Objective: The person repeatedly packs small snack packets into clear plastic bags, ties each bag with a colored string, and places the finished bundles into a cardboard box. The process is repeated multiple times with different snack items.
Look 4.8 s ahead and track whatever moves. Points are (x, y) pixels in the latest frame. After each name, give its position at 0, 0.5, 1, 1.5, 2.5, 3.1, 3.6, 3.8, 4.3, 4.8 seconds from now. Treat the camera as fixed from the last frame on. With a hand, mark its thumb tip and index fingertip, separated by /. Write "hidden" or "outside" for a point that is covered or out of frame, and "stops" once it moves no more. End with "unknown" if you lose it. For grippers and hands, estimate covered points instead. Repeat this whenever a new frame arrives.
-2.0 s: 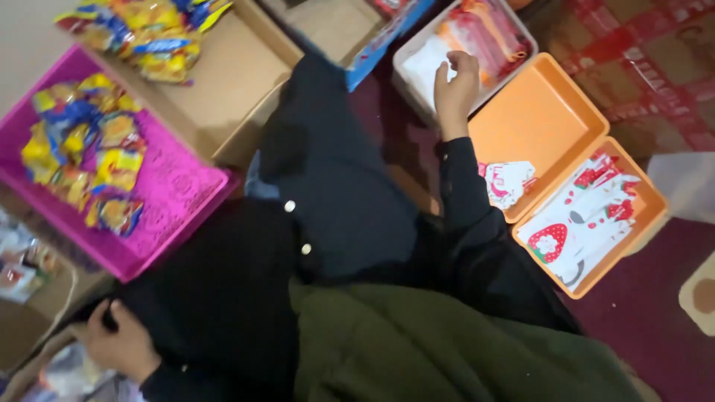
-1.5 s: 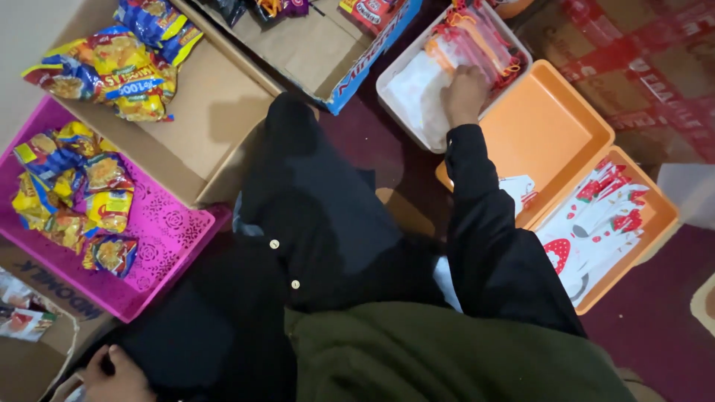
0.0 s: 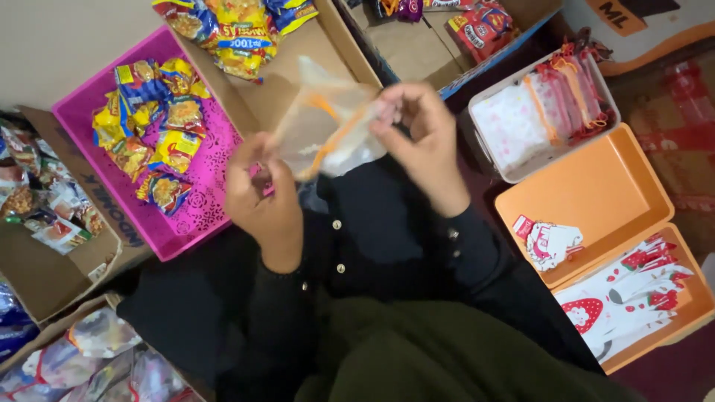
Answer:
clear daisy-print bag with orange drawstring: (324, 125) (220, 89) (244, 104) (279, 119) (277, 149) (240, 176) (234, 187) (160, 223) (137, 176) (134, 174)
purple Twistko snack packet: (400, 8) (401, 1) outside (398, 147) (353, 160) (311, 176) (277, 181) (165, 220) (136, 183) (132, 182)
yellow and blue noodle packet: (183, 77) (183, 77) (183, 77) (183, 77) (183, 77) (183, 77) (183, 77) (183, 77) (179, 81) (172, 95)
left hand: (272, 156)/(263, 140) (256, 126)/(256, 120) (239, 162)/(234, 114) (313, 165)/(292, 138) (323, 210)/(316, 181) (292, 227)/(288, 210) (244, 235)/(238, 211) (133, 226)/(115, 199) (134, 204)/(105, 176) (128, 199)/(108, 173)
right hand: (367, 123)/(384, 94) outside/(429, 11) (416, 16)/(423, 11) (419, 165)/(421, 140) (346, 193)/(371, 153) (317, 189)/(328, 165) (288, 194)/(301, 179) (222, 183)/(234, 178) (169, 85)/(177, 62) (174, 86)/(188, 92)

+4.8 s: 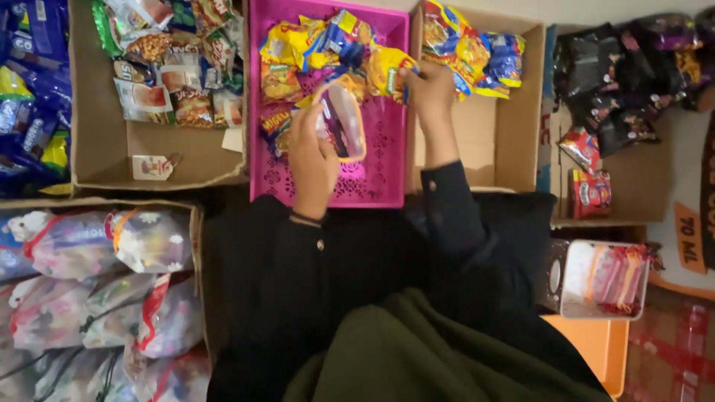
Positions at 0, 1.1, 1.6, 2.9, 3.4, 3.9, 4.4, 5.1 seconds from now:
clear daisy-print bag with orange drawstring: (338, 121) (428, 247) (414, 233) (407, 246) (364, 190) (337, 158) (364, 172) (419, 271)
purple Twistko snack packet: (333, 127) hidden hidden (403, 259) hidden hidden hidden hidden
yellow and blue noodle packet: (390, 73) (445, 213) (417, 222) (407, 229) (360, 178) (335, 148) (358, 158) hidden
green and white snack packet: hidden hidden hidden hidden hidden (210, 1) (279, 92) (404, 277)
left hand: (316, 138)/(322, 105) (448, 279)/(467, 258) (451, 298)/(472, 271) (394, 250)/(401, 237) (364, 205)/(354, 188) (217, 2)/(205, 12) (280, 111)/(259, 84) (393, 295)/(408, 259)
right hand: (401, 69)/(414, 85) (455, 207)/(455, 202) (429, 219)/(426, 212) (435, 218)/(432, 217) (388, 171)/(382, 173) (371, 141)/(365, 147) (398, 159)/(394, 169) (433, 247)/(429, 245)

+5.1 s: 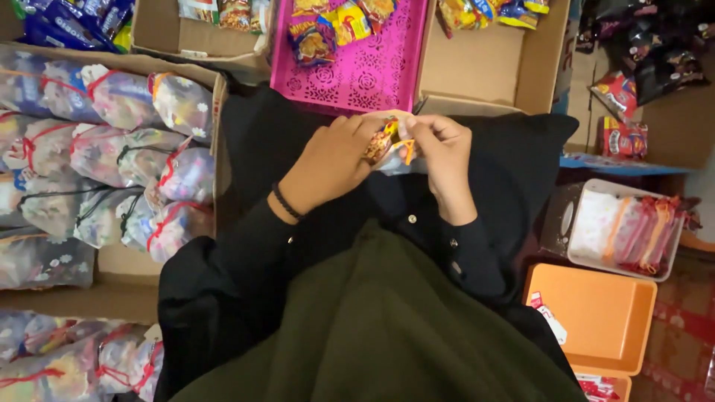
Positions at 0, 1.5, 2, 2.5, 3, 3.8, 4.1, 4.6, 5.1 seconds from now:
clear daisy-print bag with orange drawstring: (393, 143) (392, 148) (364, 76) (328, 56) (332, 65) (412, 152) (420, 158) (431, 160) (438, 150)
yellow and blue noodle packet: hidden (395, 127) (355, 54) (320, 39) (324, 44) hidden hidden hidden (448, 135)
green and white snack packet: (378, 145) (371, 135) (350, 63) (316, 49) (316, 54) hidden hidden hidden (424, 162)
blue Goriorio cookie packet: hidden hidden hidden (125, 35) (86, 2) (400, 138) (423, 154) (439, 159) (437, 146)
left hand: (366, 163)/(382, 127) (347, 143)/(343, 130) (67, 33)/(71, 24) (148, 42)/(147, 40) outside/(91, 3) (395, 140)/(400, 124) (431, 166)/(430, 136) (440, 200)/(444, 156) (394, 134)/(395, 125)
right hand: (409, 120)/(406, 121) (445, 111)/(439, 112) (403, 53)/(404, 58) (360, 36)/(359, 44) (373, 43)/(372, 53) (441, 136)/(437, 140) (444, 150)/(439, 156) (465, 152)/(459, 157) (470, 160)/(474, 150)

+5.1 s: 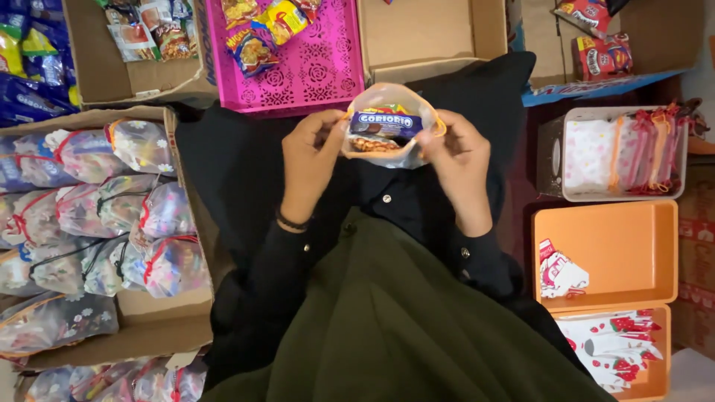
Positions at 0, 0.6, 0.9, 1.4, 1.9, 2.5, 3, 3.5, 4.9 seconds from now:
clear daisy-print bag with orange drawstring: (388, 128) (408, 163) (479, 179) (496, 186) (463, 196) (457, 223) (464, 259) (452, 276) (470, 292)
small paper gift tag: hidden hidden hidden (652, 308) (529, 264) (559, 263) (676, 234) (552, 238) (512, 401)
left hand: (341, 124)/(340, 115) (297, 87)/(301, 76) (517, 143)/(531, 146) (550, 221)/(552, 216) (514, 180)/(522, 181) (504, 184)/(515, 183) (511, 209)/(519, 206) (504, 229)/(521, 221) (426, 151)/(402, 172)
right hand: (419, 131)/(423, 119) (519, 162)/(523, 154) (536, 189)/(538, 183) (590, 211)/(588, 203) (553, 258)/(554, 257) (599, 254)/(595, 256) (661, 236)/(673, 216) (522, 236)/(577, 199) (634, 286)/(604, 290)

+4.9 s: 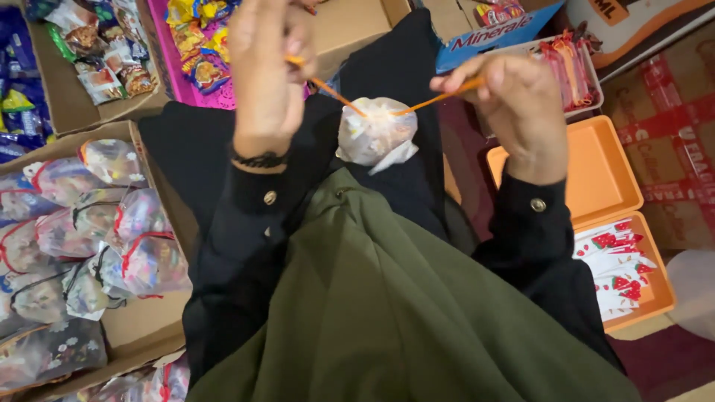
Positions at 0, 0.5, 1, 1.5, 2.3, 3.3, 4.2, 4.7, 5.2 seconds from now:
clear daisy-print bag with orange drawstring: (374, 132) (372, 156) (370, 154) (358, 128) (350, 113) (96, 322) (81, 327) stops
small paper gift tag: (395, 157) (411, 164) (392, 182) (399, 134) hidden (79, 336) hidden hidden hidden
second clear bag with orange drawstring: hidden hidden hidden hidden hidden hidden hidden (507, 92) (505, 109)
left hand: outside/(282, 28) outside/(397, 18) (391, 73)/(393, 88) (342, 55)/(337, 24) (347, 116)/(324, 92) (81, 327)/(58, 349) (214, 134)/(185, 124) (190, 120)/(177, 129) (189, 124)/(180, 130)
right hand: (489, 72)/(483, 103) (382, 78)/(382, 74) (408, 86)/(400, 82) (423, 82)/(412, 92) (436, 87)/(431, 86) (394, 100)/(404, 72) (391, 49)/(398, 30) (533, 90)/(534, 82) (541, 113)/(543, 111)

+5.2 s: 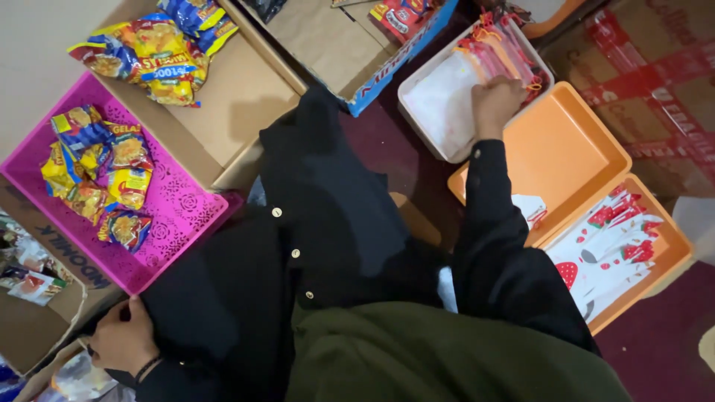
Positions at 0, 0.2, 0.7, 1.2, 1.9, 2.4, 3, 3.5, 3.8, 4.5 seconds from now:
second clear bag with orange drawstring: (447, 98) (462, 84) (316, 70) (217, 136) (190, 124) (182, 139) (203, 200) (158, 202) (137, 213) (108, 224)
second purple Twistko snack packet: hidden hidden hidden outside outside (309, 35) (297, 185) (232, 202) (229, 211) (218, 191)
left hand: (132, 296)/(129, 303) (125, 291)/(118, 292) (256, 188)/(219, 152) (185, 169)/(191, 151) (187, 151)/(170, 122) (163, 158)/(155, 128) (177, 220)/(189, 189) (191, 247)/(171, 205) (198, 257)/(158, 212) (157, 261)/(116, 221)
right hand: (487, 90)/(488, 85) (500, 78)/(505, 90) (362, 127)/(343, 121) (259, 154)/(244, 138) outside (323, 29)/(335, 15) (305, 207)/(290, 176) (208, 237)/(208, 223) (218, 244)/(205, 246) (197, 226)/(198, 180)

